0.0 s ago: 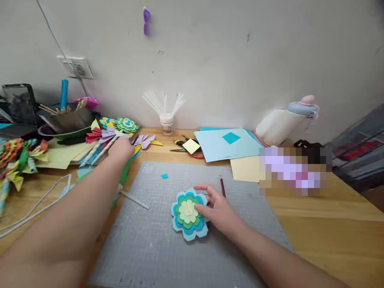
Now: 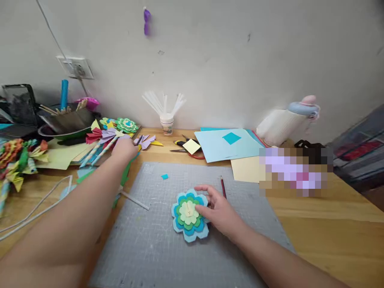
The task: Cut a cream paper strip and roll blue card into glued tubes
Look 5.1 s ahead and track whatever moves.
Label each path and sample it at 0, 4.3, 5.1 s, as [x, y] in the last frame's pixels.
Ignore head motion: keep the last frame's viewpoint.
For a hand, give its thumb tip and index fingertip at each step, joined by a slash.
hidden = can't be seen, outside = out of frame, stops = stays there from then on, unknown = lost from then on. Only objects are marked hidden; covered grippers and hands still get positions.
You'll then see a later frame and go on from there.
layered blue and green paper flower: [190, 214] hidden [183, 180]
small blue paper scrap: [165, 177] [164, 175] [154, 198]
right hand: [195, 205]/[195, 190] [165, 181]/[165, 175] [151, 202]/[149, 202]

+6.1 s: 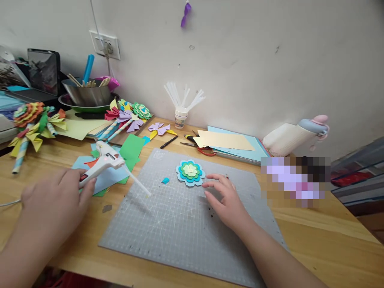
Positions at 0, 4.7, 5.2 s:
cream paper sheet: [225, 141] [171, 245] hidden
red pencil: [228, 178] [228, 178] [249, 184]
white hot glue gun: [104, 162] [106, 178] [106, 178]
right hand: [208, 192]/[203, 189] [246, 212]/[232, 200] [249, 186]/[245, 180]

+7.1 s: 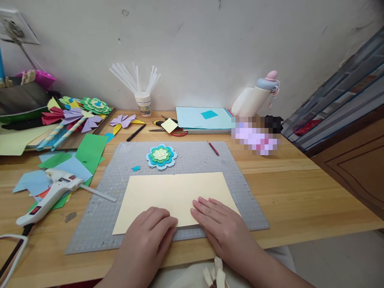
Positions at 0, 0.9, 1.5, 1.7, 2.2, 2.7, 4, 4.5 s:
left hand: [172, 227]/[179, 226] [166, 227]/[168, 234] [166, 225]/[169, 237] [163, 237]/[169, 245] [164, 238]/[173, 234] [158, 235]/[166, 231] [156, 234]/[166, 225] [165, 254]/[182, 249]
right hand: [207, 220]/[190, 213] [206, 221]/[190, 213] [204, 223]/[189, 214] [200, 228]/[189, 214] [202, 225]/[190, 214] [202, 226]/[190, 214] [175, 240]/[172, 228] [209, 187]/[214, 192]

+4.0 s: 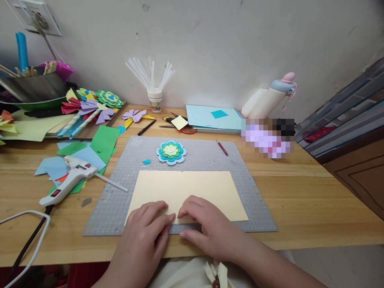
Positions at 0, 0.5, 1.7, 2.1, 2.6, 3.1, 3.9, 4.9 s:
cream paper sheet: [186, 195] [186, 195] [186, 195] [188, 194] [212, 176] [193, 196] [188, 196] [187, 189]
left hand: [166, 224]/[175, 217] [176, 243]/[192, 240] [168, 214]/[175, 204] [168, 215]/[176, 204] [165, 220]/[176, 207] [181, 231]/[185, 222] [180, 220]/[181, 225] [186, 205]/[178, 215]
right hand: [185, 232]/[183, 220] [220, 184]/[224, 189] [270, 186]/[257, 174] [255, 194]/[247, 179] [274, 191]/[270, 183] [248, 205]/[240, 197] [207, 217]/[202, 220] [202, 207]/[207, 215]

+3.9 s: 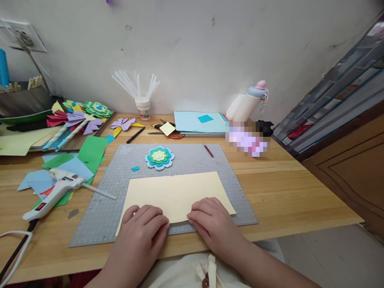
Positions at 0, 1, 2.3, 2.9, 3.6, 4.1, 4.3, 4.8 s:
left hand: [166, 222]/[168, 227] [173, 208]/[165, 218] [167, 236]/[180, 217] [174, 235]/[188, 214] [181, 237]/[185, 219] [180, 233]/[188, 215] [180, 235]/[193, 211] [185, 230]/[196, 211]
right hand: [192, 217]/[188, 221] [188, 208]/[193, 215] [217, 205]/[217, 212] [220, 203]/[222, 211] [221, 199]/[227, 209] [220, 199]/[227, 205] [221, 200]/[227, 206] [223, 200]/[227, 207]

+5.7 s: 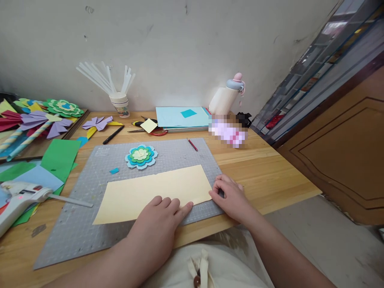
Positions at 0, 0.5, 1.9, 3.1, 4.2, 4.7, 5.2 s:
cream paper sheet: [155, 193] [155, 193] [162, 192] [177, 189] stops
left hand: [174, 226]/[193, 205] [174, 225]/[193, 204] [143, 221]/[140, 226] [138, 217]/[136, 225] [151, 248]/[154, 220] [150, 247]/[153, 220] [124, 257]/[137, 225]
right hand: [213, 190]/[217, 195] [199, 219]/[191, 206] [198, 227]/[185, 206] [171, 245]/[159, 217] [176, 239]/[158, 217] stops

